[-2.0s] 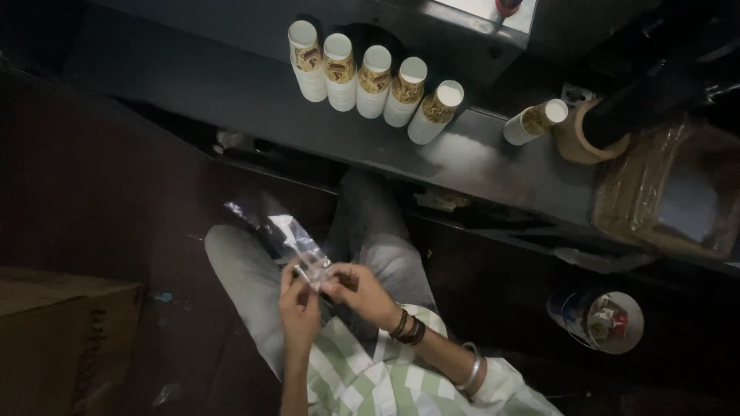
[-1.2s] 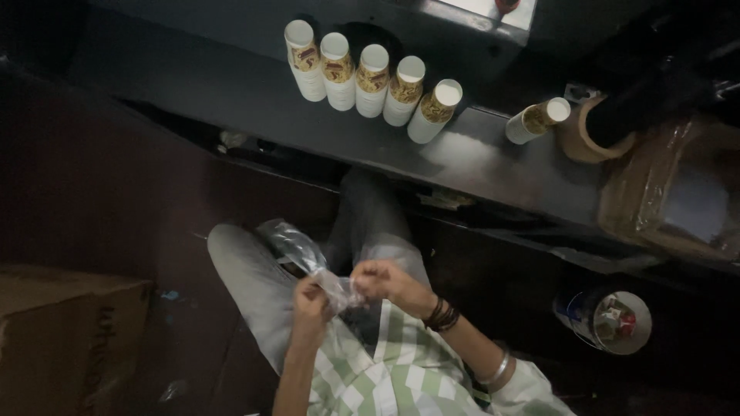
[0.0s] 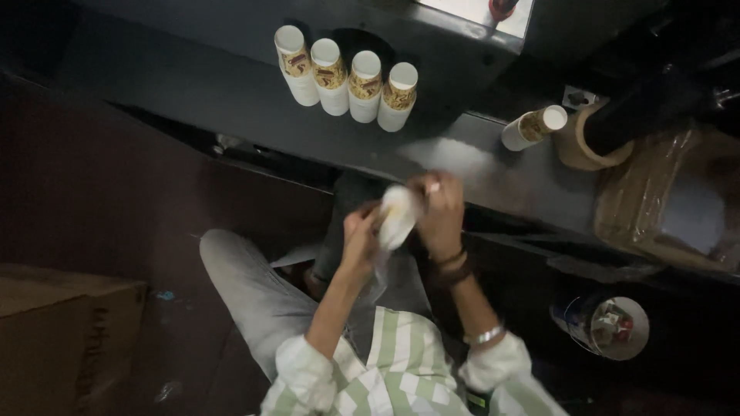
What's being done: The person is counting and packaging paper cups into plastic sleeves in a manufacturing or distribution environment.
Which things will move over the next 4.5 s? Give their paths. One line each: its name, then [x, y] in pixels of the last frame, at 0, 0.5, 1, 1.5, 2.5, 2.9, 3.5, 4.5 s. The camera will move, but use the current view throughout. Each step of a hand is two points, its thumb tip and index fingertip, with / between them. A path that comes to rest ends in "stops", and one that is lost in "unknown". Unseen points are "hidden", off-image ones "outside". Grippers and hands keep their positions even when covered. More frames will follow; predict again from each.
stack of printed paper cups: [395, 218] [342, 369] [329, 348] hidden hidden hidden hidden hidden
clear plastic sleeve: [391, 231] [342, 363] [329, 345] hidden hidden hidden hidden hidden
clear plastic sleeve: hidden hidden hidden hidden [333, 277] [347, 281] [337, 263] [326, 243]
left hand: [381, 206]/[385, 202] [333, 306]/[335, 294] [319, 310]/[325, 290] [138, 381]/[170, 350] [338, 287]/[326, 269] [334, 288]/[336, 286] [296, 289]/[298, 290] [336, 279]/[338, 270]
right hand: [407, 193]/[411, 189] [342, 317]/[337, 331] [323, 318]/[312, 293] [336, 266]/[323, 254] [335, 272]/[331, 249] [355, 255]/[356, 267] [381, 233]/[376, 228] [340, 276]/[339, 249]

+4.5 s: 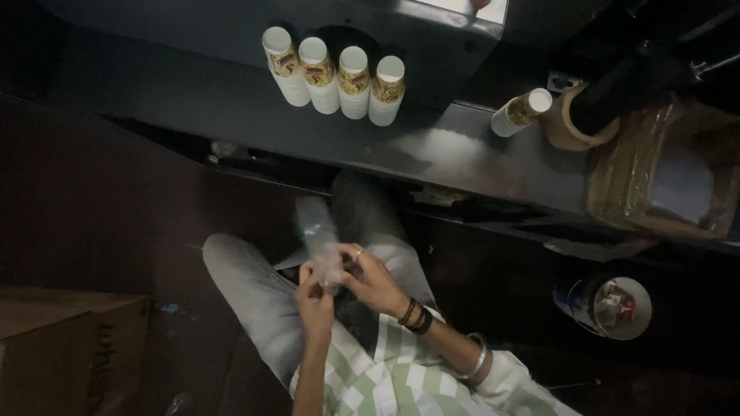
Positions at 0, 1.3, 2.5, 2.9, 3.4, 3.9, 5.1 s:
stack of printed paper cups: [387, 91] [387, 91] [363, 150] [383, 134] [387, 136] [393, 135] [346, 356]
clear plastic sleeve: [319, 240] [319, 265] [286, 192] [312, 168] [314, 175] [354, 159] [347, 351]
left hand: [332, 276]/[333, 266] [325, 288]/[336, 291] [344, 170]/[347, 165] [358, 160]/[355, 149] [358, 133]/[354, 122] [385, 145]/[368, 128] [328, 318]/[323, 293]
right hand: [335, 272]/[332, 246] [343, 289]/[342, 296] [390, 148]/[394, 117] [377, 160]/[389, 111] [382, 165]/[396, 129] [412, 136]/[409, 124] [333, 324]/[324, 293]

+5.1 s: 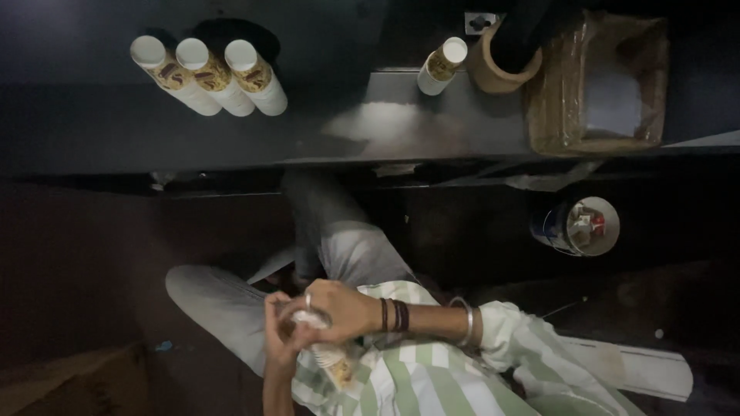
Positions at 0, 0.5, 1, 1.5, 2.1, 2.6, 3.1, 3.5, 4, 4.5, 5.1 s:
bundle of clear plastic sleeves: hidden hidden [689, 77] [340, 256] [314, 275] [316, 265] [312, 268] [308, 273] [314, 276] stops
right hand: [301, 331]/[286, 302] [618, 97]/[655, 72] [689, 82]/[700, 76] [344, 243]/[340, 253] [328, 256]/[323, 253] [328, 247]/[325, 244] [324, 261]/[323, 246] [334, 261]/[316, 239] [334, 275]/[315, 247] [332, 273]/[316, 248] [347, 274]/[325, 265]

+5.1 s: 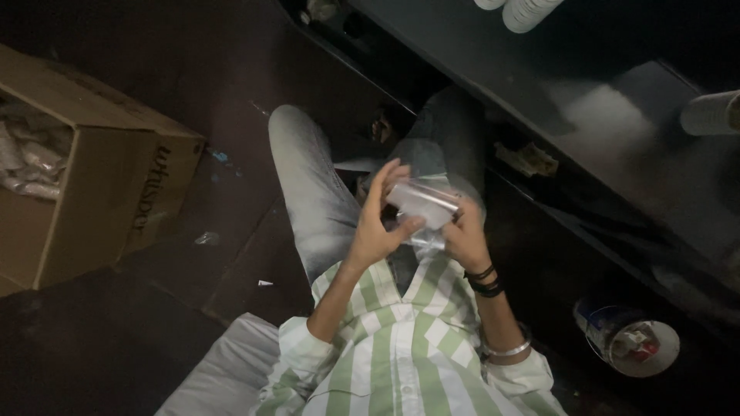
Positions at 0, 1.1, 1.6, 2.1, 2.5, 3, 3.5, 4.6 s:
bundle of clear plastic sleeves: [422, 202] [378, 191] [374, 179] [318, 160] [302, 157] [272, 164] [366, 181] [391, 219]
clear plastic sleeve: hidden hidden [393, 256] [403, 221] [394, 208] [392, 209] [381, 135] [429, 186]
left hand: [423, 221]/[395, 163] [385, 175]/[391, 170] [388, 181]/[392, 187] [334, 167]/[348, 167] [306, 164]/[322, 165] [287, 167]/[298, 164] [384, 190]/[385, 175] [414, 230]/[405, 224]
right hand: [439, 219]/[427, 196] [392, 241]/[385, 242] [388, 280]/[391, 277] [447, 203]/[443, 202] [445, 196]/[443, 193] [461, 193]/[453, 199] [436, 205]/[431, 200] [421, 206]/[447, 152]

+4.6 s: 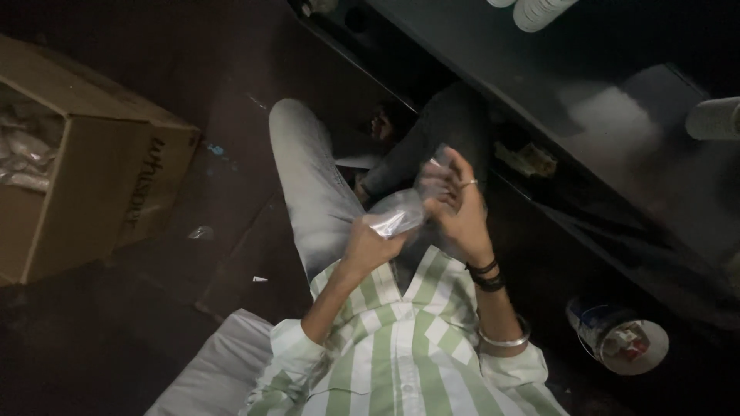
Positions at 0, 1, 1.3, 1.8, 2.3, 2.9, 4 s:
stack of printed paper cups: [541, 12] [541, 12] [541, 12] [541, 12] [541, 12] [531, 47] [401, 276]
bundle of clear plastic sleeves: [391, 217] [365, 188] [369, 187] [384, 181] [420, 147] [441, 55] [387, 203]
clear plastic sleeve: [430, 185] [450, 197] [350, 197] [358, 219] [448, 206] [514, 43] [402, 268]
left hand: [414, 228]/[406, 222] [392, 195]/[405, 197] [418, 197]/[418, 196] [406, 203]/[407, 203] [450, 176]/[450, 177] [475, 67]/[478, 59] [403, 230]/[408, 210]
right hand: [422, 205]/[449, 151] [489, 233]/[484, 202] [429, 197]/[422, 179] [425, 222]/[422, 232] [493, 195]/[484, 192] [528, 67]/[531, 50] [407, 232]/[400, 219]

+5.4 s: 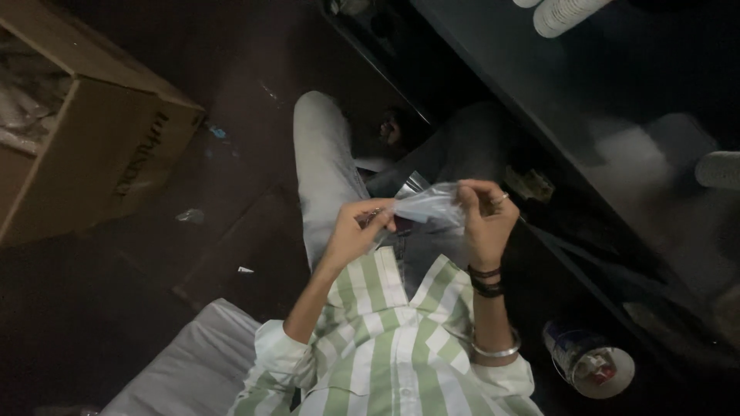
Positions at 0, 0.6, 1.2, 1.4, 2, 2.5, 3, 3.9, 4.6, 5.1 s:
bundle of clear plastic sleeves: [422, 206] [378, 216] [384, 191] [371, 186] [386, 175] [402, 188] [382, 270] [381, 238] [364, 239] [421, 99]
clear plastic sleeve: hidden [425, 210] [396, 168] [382, 200] [399, 198] [390, 242] [427, 209] [389, 210] [363, 217] [401, 127]
left hand: [390, 212]/[399, 204] [390, 213]/[394, 200] [390, 200]/[401, 202] [395, 194]/[400, 192] [358, 194]/[386, 187] [403, 200]/[408, 198] [415, 231]/[416, 227] [395, 202]/[399, 202] [392, 217]/[390, 221] [467, 133]/[474, 123]
right hand: [459, 188]/[459, 185] [458, 191]/[459, 184] [404, 241]/[403, 221] [409, 241]/[393, 229] [411, 241]/[397, 233] [390, 275]/[398, 248] [446, 200]/[457, 171] [415, 197]/[410, 183] [402, 232]/[391, 238] [518, 106]/[507, 100]

